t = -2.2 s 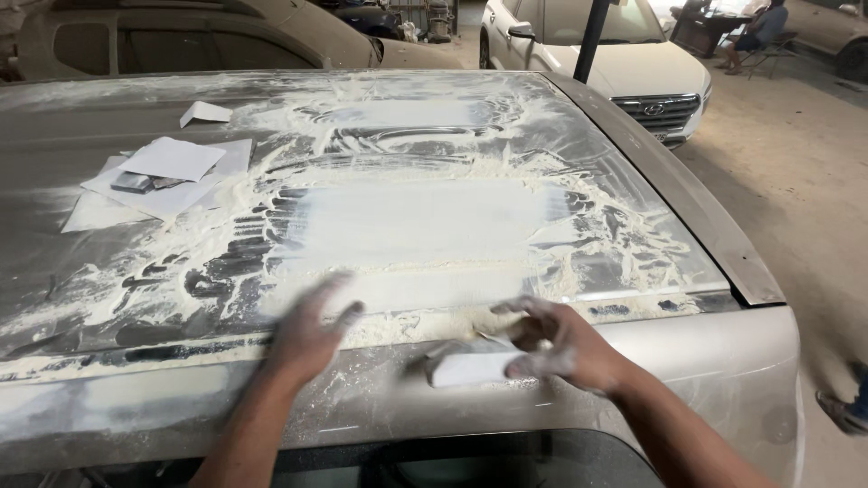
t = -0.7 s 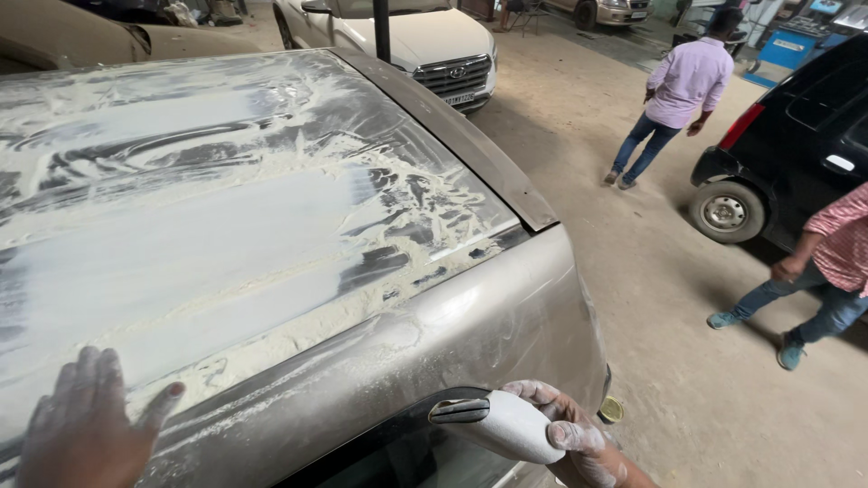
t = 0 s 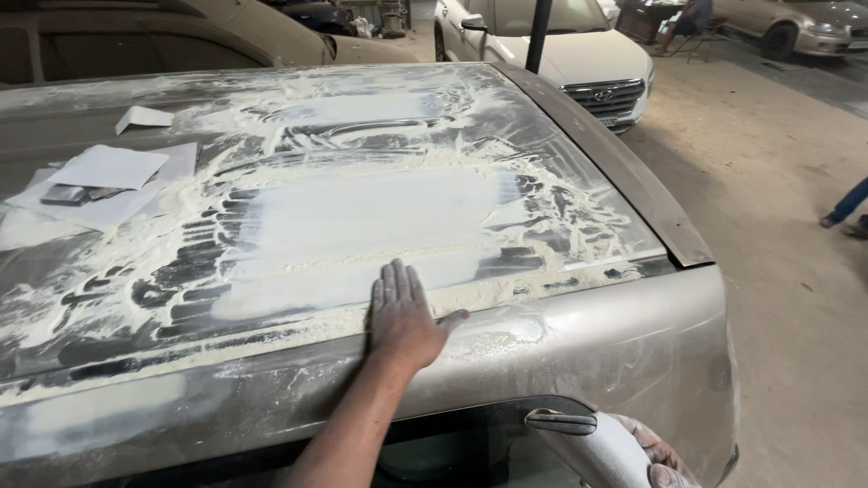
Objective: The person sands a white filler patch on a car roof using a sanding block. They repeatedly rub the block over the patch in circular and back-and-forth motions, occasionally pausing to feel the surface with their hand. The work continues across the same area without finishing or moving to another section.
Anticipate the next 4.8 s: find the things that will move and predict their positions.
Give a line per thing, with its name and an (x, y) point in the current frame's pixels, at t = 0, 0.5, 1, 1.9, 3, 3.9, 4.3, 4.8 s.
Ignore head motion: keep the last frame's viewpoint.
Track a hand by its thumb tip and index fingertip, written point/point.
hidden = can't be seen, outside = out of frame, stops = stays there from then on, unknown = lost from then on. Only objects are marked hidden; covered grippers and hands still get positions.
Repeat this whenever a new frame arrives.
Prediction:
sanding block wrapped in white sandpaper: (594, 445) (668, 481) (598, 420) (452, 394) (444, 363) (390, 342) (344, 280) (352, 294)
left hand: (466, 309)/(404, 263) (529, 309)/(486, 250) (371, 325)/(325, 278) (435, 391)/(436, 339) (465, 388)/(410, 309) (388, 372)/(374, 278) (343, 319)/(322, 254) (345, 332)/(337, 270)
right hand: (659, 462)/(602, 413) outside/(667, 433) (653, 448)/(607, 397) (475, 412)/(479, 367) (488, 359)/(466, 349) (422, 369)/(400, 312) (362, 313)/(337, 242) (382, 323)/(351, 263)

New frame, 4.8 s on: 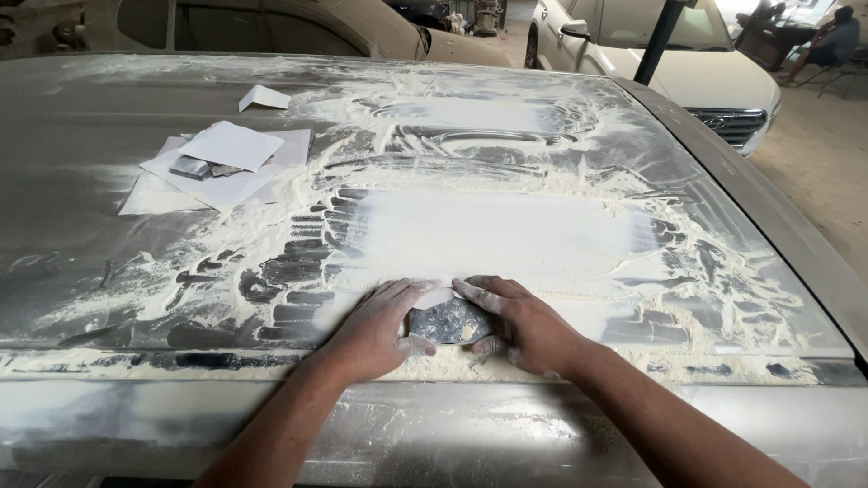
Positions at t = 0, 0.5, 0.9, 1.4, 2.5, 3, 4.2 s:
sanding block wrapped in white sandpaper: (449, 317) (450, 315) (452, 311) (450, 332) (433, 285) (432, 313) (435, 280)
left hand: (435, 358)/(435, 287) (436, 339)/(438, 273) (440, 334)/(440, 269) (436, 347)/(437, 283) (421, 311)/(421, 253) (421, 324)/(422, 262) (420, 304)/(421, 247)
right hand: (476, 357)/(453, 284) (467, 344)/(456, 277) (471, 341)/(461, 272) (476, 358)/(457, 280) (453, 323)/(448, 255) (454, 346)/(443, 274) (456, 314)/(448, 248)

